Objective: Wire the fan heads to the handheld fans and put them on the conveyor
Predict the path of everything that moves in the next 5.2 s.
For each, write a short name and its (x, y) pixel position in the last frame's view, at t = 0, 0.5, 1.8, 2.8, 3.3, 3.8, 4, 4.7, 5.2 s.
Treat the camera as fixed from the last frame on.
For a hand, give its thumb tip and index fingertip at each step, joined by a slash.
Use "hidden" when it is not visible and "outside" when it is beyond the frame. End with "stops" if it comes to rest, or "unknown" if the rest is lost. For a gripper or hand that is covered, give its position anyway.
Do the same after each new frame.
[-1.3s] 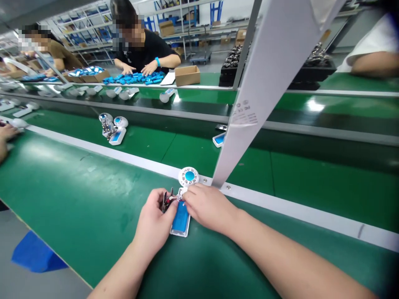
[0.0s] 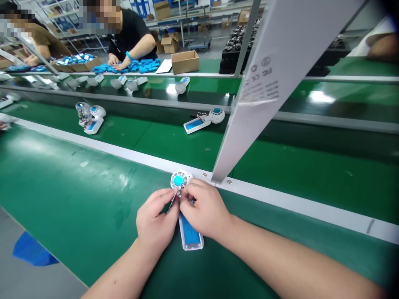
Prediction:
white and blue handheld fan: (187, 211) (186, 211) (49, 98) stops
white and blue handheld fan: (204, 121) (204, 121) (170, 146) (185, 208) (191, 215) (193, 213) (183, 189) (105, 124) (105, 124)
white and blue handheld fan: hidden hidden outside outside outside outside outside (335, 124) (155, 153)
left hand: (176, 199)/(179, 194) (176, 203)/(182, 194) (169, 159)/(165, 154) (163, 194)/(166, 191) (173, 204)/(181, 192) (173, 208)/(183, 195) (160, 173)/(161, 171) (265, 142)/(258, 137) (160, 149)/(149, 153)
right hand: (185, 197)/(185, 205) (186, 197)/(187, 205) (189, 180)/(184, 175) (183, 195)/(179, 200) (184, 197)/(182, 206) (181, 198)/(178, 204) (174, 196)/(177, 182) (171, 211)/(171, 204) (184, 190)/(179, 186)

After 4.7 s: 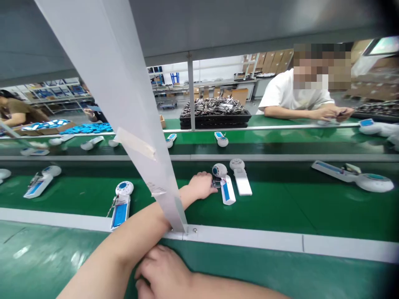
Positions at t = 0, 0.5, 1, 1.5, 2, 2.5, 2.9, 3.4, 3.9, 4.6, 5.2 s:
white and blue handheld fan: (224, 184) (99, 240) outside (117, 294) (117, 298) (121, 297) (129, 293) (125, 294) (126, 291) (58, 206) (58, 206)
white and blue handheld fan: (240, 176) (240, 176) (240, 176) (240, 176) (240, 176) (240, 176) (240, 176) (240, 176) (240, 176) (142, 173) outside
left hand: (218, 185)/(213, 180) (123, 214)/(112, 220) (134, 271)/(122, 282) (136, 271)/(137, 263) (139, 272)/(141, 271) (140, 276)/(142, 271) (139, 285)/(147, 269) (136, 288)/(147, 261) (137, 291)/(149, 262) (146, 173)/(142, 170) (136, 296)/(143, 296)
right hand: (137, 291)/(137, 280) (148, 255)/(144, 251) (142, 263)/(139, 268) (146, 266)/(140, 273) (147, 274)/(142, 281) (149, 274)/(146, 280) (149, 275)/(145, 283) (150, 276)/(147, 285) (148, 273)/(146, 289) (152, 259)/(145, 257) (149, 257)/(145, 248)

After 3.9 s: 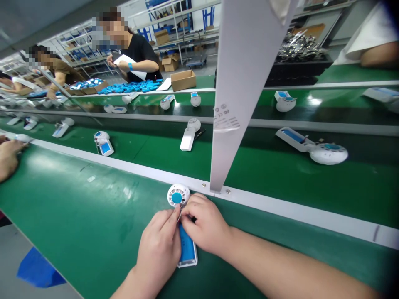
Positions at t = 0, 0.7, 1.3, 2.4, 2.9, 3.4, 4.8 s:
white and blue handheld fan: (184, 226) (103, 127) stops
white and blue handheld fan: (190, 135) (173, 127) (177, 224) (170, 205) (74, 132) stops
white and blue handheld fan: (311, 146) (311, 146) (311, 146) (311, 146) (242, 127) hidden (183, 230)
left hand: (175, 223)/(185, 206) (178, 129)/(173, 127) (175, 226)/(179, 227) (152, 195)/(152, 187) (225, 148)/(236, 132) unknown
right hand: (184, 213)/(184, 224) (187, 205)/(181, 201) (184, 202)/(180, 194) (183, 204)/(181, 201) (185, 208)/(183, 204) (183, 203)/(181, 199) (181, 218)/(179, 222)

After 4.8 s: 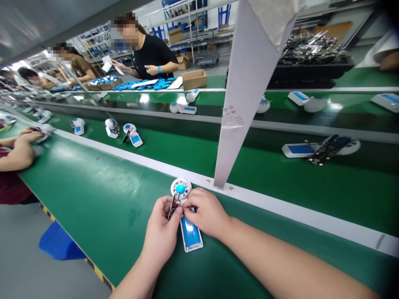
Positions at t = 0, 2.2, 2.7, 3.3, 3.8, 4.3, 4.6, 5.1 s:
white and blue handheld fan: (187, 216) (121, 131) stops
white and blue handheld fan: (319, 149) (262, 130) (189, 164) (171, 209) (180, 213) (185, 218) (188, 218) (189, 219)
left hand: (180, 207)/(176, 200) (233, 136)/(230, 128) (177, 177)/(176, 166) (172, 206)/(174, 209) (180, 204)/(177, 202) (176, 211)/(181, 202) stops
right hand: (185, 208)/(183, 212) (188, 204)/(196, 205) (189, 196)/(190, 187) (173, 227)/(175, 230) (183, 197)/(179, 198) (184, 209)/(183, 216) (186, 209)/(186, 216) (186, 208)/(187, 217)

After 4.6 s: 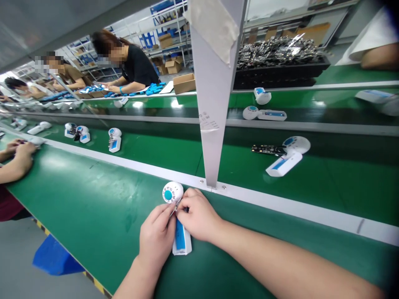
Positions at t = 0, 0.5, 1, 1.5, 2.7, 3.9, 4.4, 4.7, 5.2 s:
white and blue handheld fan: (178, 218) (180, 220) (182, 219) (183, 218) (91, 134) stops
white and blue handheld fan: (289, 156) (289, 156) (289, 156) (289, 156) hidden (172, 218) (172, 223) (174, 225) (170, 228)
right hand: (181, 210)/(181, 218) (181, 210)/(182, 218) (182, 210)/(183, 217) (177, 211)/(180, 214) (187, 199)/(178, 196) (180, 208)/(177, 209) (179, 211)/(179, 212) (180, 213)/(178, 217) (179, 212)/(176, 220)

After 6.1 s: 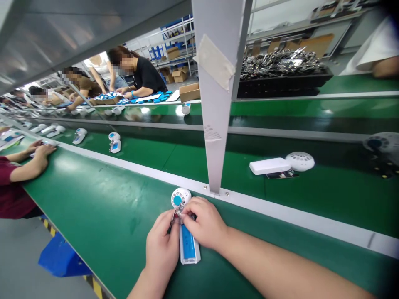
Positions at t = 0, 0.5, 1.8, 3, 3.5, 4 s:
white and blue handheld fan: (186, 226) (186, 224) (128, 147) stops
white and blue handheld fan: (282, 164) (282, 164) (244, 148) (178, 229) (174, 235) (179, 234)
left hand: (177, 219)/(181, 210) (178, 221)/(184, 209) (219, 162)/(216, 155) (171, 220)/(162, 198) (168, 223)/(166, 215) (172, 226)/(173, 216)
right hand: (184, 214)/(183, 219) (183, 215)/(183, 219) (192, 204)/(184, 201) (182, 212)/(178, 213) (178, 224)/(177, 227) (180, 223)/(180, 227)

